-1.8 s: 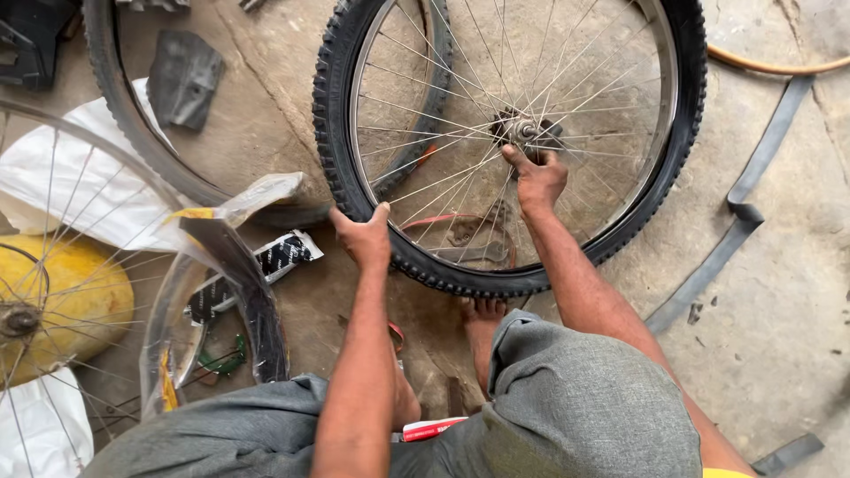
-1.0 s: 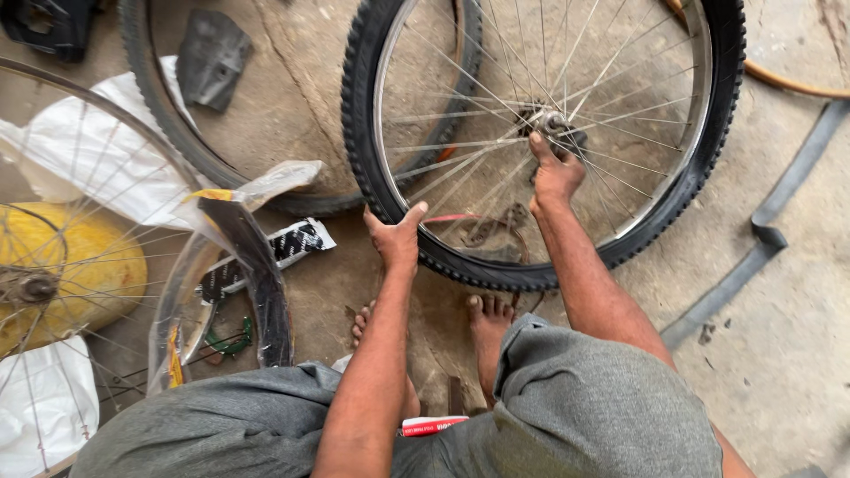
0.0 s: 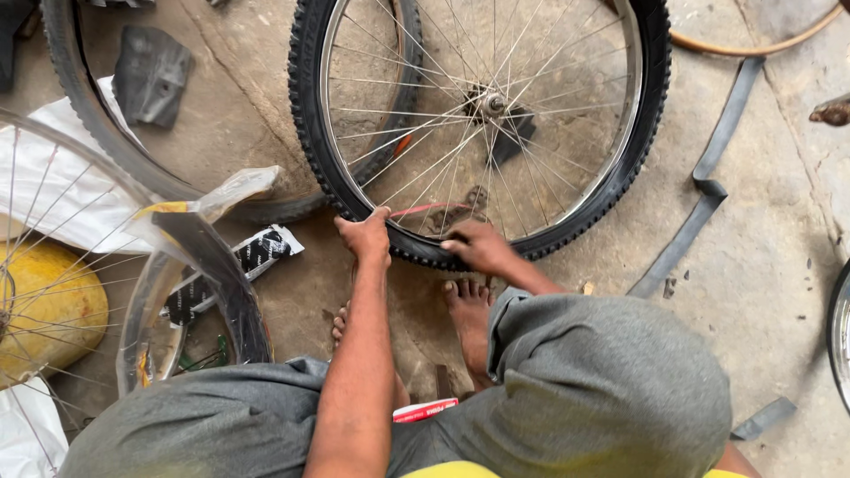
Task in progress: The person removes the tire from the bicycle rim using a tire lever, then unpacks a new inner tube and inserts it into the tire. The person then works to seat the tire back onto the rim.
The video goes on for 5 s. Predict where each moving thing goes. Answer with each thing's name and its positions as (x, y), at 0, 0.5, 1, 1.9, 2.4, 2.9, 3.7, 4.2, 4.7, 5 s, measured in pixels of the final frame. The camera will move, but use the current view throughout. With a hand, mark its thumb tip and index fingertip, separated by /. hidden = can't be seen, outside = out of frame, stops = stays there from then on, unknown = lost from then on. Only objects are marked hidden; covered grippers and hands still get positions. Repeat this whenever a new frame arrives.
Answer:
bicycle wheel with black knobby tire: (485, 98) (481, 94) (482, 92) (492, 85) (491, 87) (500, 85) (510, 86) (504, 77) (499, 80) (511, 86)
left hand: (386, 207)/(344, 212) (373, 184)/(324, 183) (415, 206)/(358, 223) (401, 200)/(346, 207) (410, 216)/(385, 213) (407, 197)/(357, 205) (413, 207)/(392, 207) (410, 196)/(367, 203) (413, 3)/outside outside
right hand: (444, 247)/(449, 237) (469, 250)/(489, 246) (454, 251)/(465, 247) (433, 237)/(430, 228) (439, 255)/(454, 238) (418, 232)/(421, 224) (426, 235)/(425, 228) (427, 237)/(436, 228) (549, 169)/(544, 131) (458, 167)/(462, 131)

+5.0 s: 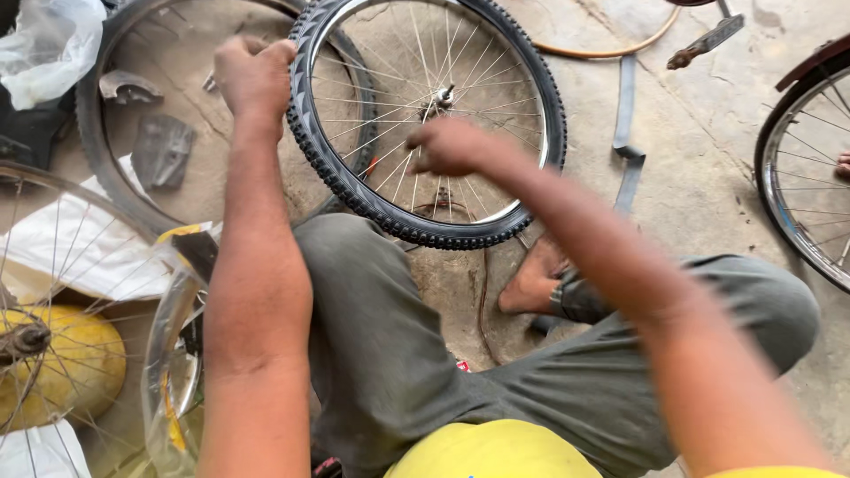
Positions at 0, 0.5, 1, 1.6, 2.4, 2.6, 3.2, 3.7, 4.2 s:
bicycle wheel with black knobby tire: (436, 106) (432, 120) (431, 136) (439, 162) (444, 143) (448, 131) (449, 138) stops
red-handled screwdriver: hidden hidden hidden outside outside (431, 118) (395, 197) (398, 189) (345, 243)
left hand: (289, 44)/(277, 44) (312, 141)/(278, 146) (321, 170)/(274, 171) (317, 193)/(281, 201) (326, 179)/(285, 189) (334, 177)/(283, 177) (336, 197)/(283, 193) (335, 192)/(284, 191) (326, 189)/(311, 179)
right hand: (411, 174)/(410, 150) (398, 243)/(398, 234) (471, 136)/(467, 141) outside (508, 4)/(512, 6) (452, 124)/(456, 126) (384, 196)/(384, 203) (384, 188)/(383, 200) (328, 240)/(334, 245)

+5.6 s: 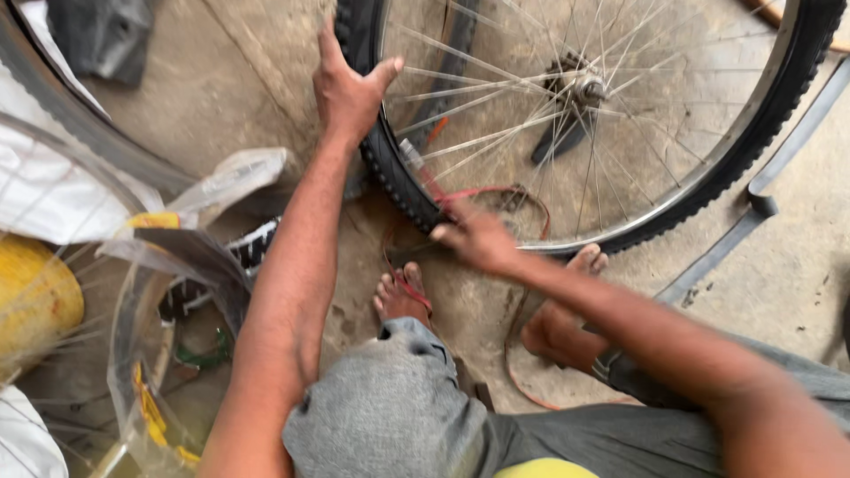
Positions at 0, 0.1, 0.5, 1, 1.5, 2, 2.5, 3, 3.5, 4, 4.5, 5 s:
red-handled screwdriver: (446, 202) (465, 186) (469, 158) (473, 144) (485, 178) (484, 170) (375, 244) (515, 172) (473, 148) (468, 153) (342, 193) (440, 185)
left hand: (400, 60)/(327, 11) (399, 71)/(315, 30) (395, 142)/(336, 113) (401, 148)/(344, 115) (402, 145)/(359, 108) (403, 148)/(367, 109) (404, 152)/(376, 114) (404, 125)/(334, 96) (382, 95)/(316, 48) (387, 100)/(336, 50) (389, 94)/(371, 65) (393, 86)/(368, 66)
right hand: (435, 227)/(443, 208) (465, 206)/(466, 193) (473, 165)/(472, 163) (462, 145)/(466, 145) (471, 181)/(450, 178) (483, 191)/(457, 179) (360, 226)/(372, 209) (493, 166)/(480, 159) (457, 140)/(436, 135) (447, 144)/(424, 155) (334, 177)/(334, 177) (426, 182)/(425, 172)

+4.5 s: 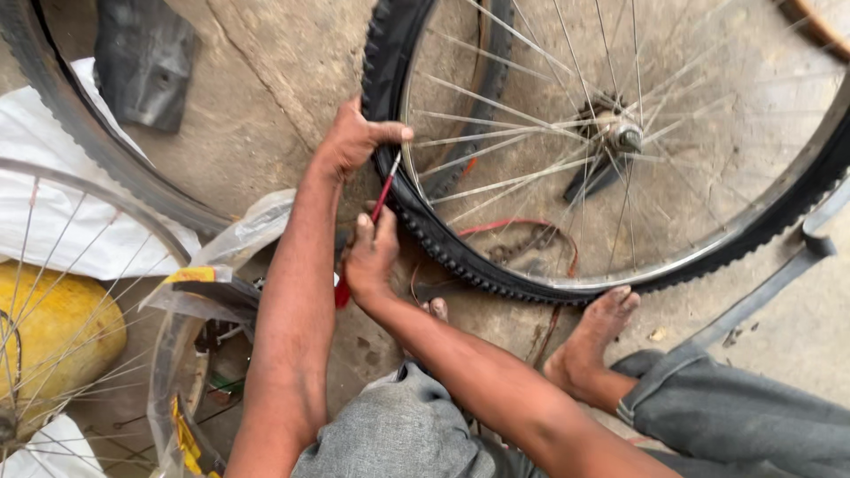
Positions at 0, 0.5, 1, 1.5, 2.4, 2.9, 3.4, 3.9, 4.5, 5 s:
red-handled screwdriver: (369, 226) (468, 217) (508, 177) (494, 194) (477, 214) (481, 208) (363, 193) (366, 197) (380, 228) (489, 209)
left hand: (416, 130)/(399, 99) (421, 121)/(396, 99) (413, 131)/(383, 100) (414, 135)/(402, 117) (417, 124)/(379, 91) (409, 131)/(382, 104) (414, 116)/(403, 99) (426, 81)/(402, 43) (420, 80)/(379, 57) (429, 159)/(350, 135)
right hand: (362, 211)/(362, 209) (453, 216)/(452, 203) (473, 172)/(457, 186) (463, 182)/(448, 195) (455, 193)/(441, 196) (436, 185)/(424, 205) (353, 171)/(358, 177) (357, 182)/(350, 189) (376, 206)/(376, 218) (473, 213)/(486, 210)

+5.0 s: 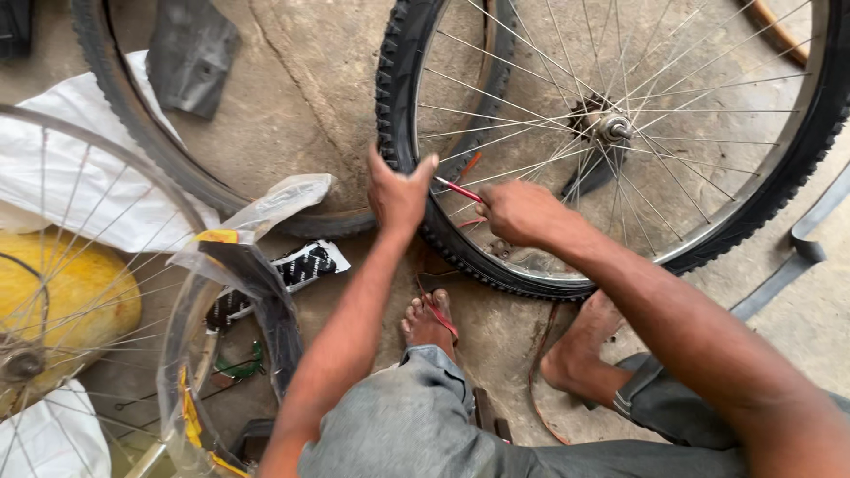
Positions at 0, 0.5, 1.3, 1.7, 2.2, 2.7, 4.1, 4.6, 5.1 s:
bicycle wheel with black knobby tire: (604, 122) (602, 131) (603, 130) (602, 123) (606, 124) (599, 126) (602, 123) (603, 118) (624, 112)
red-handled screwdriver: (491, 204) (520, 216) (427, 286) (402, 264) (425, 269) (524, 242) (482, 310) (486, 309) (437, 238)
left hand: (438, 154)/(367, 131) (432, 196)/(375, 165) (432, 197)/(401, 159) (405, 134)/(379, 142) (395, 111)/(390, 131) (427, 166)/(368, 147) (439, 156)/(378, 131) (443, 151)/(381, 121) (448, 140)/(424, 130)
right hand: (477, 207)/(489, 206) (488, 214)/(477, 217) (417, 258)/(417, 260) (397, 241)/(403, 238) (415, 251)/(410, 247) (505, 244)/(518, 249) (465, 285)/(471, 283) (468, 281)/(476, 279) (426, 203)/(431, 215)

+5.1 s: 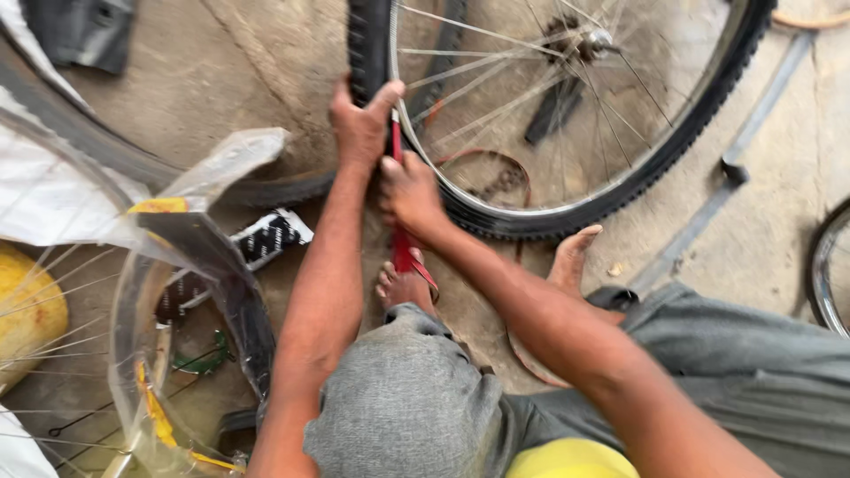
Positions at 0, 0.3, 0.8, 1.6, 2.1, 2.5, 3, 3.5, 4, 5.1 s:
bicycle wheel with black knobby tire: (574, 42) (571, 39) (557, 46) (564, 44) (562, 53) (567, 54) (565, 50) (565, 53) (565, 50) (559, 39)
red-handled screwdriver: (400, 193) (461, 110) (469, 123) (497, 181) (483, 175) (474, 179) (459, 252) (483, 170) (476, 171) (409, 224)
left hand: (401, 84)/(372, 77) (394, 89)/(377, 85) (388, 107)/(371, 102) (405, 124)/(328, 103) (398, 145)/(338, 115) (400, 148)/(341, 118) (400, 138)/(343, 108) (401, 148)/(343, 113) (402, 148)/(344, 111) (402, 122)/(359, 107)
right hand: (384, 156)/(390, 169) (443, 123)/(456, 127) (439, 139)/(443, 142) (478, 184)/(484, 185) (466, 182)/(472, 187) (456, 188)/(464, 191) (430, 218)/(430, 220) (464, 184)/(470, 185) (452, 180)/(454, 181) (401, 192)/(398, 195)

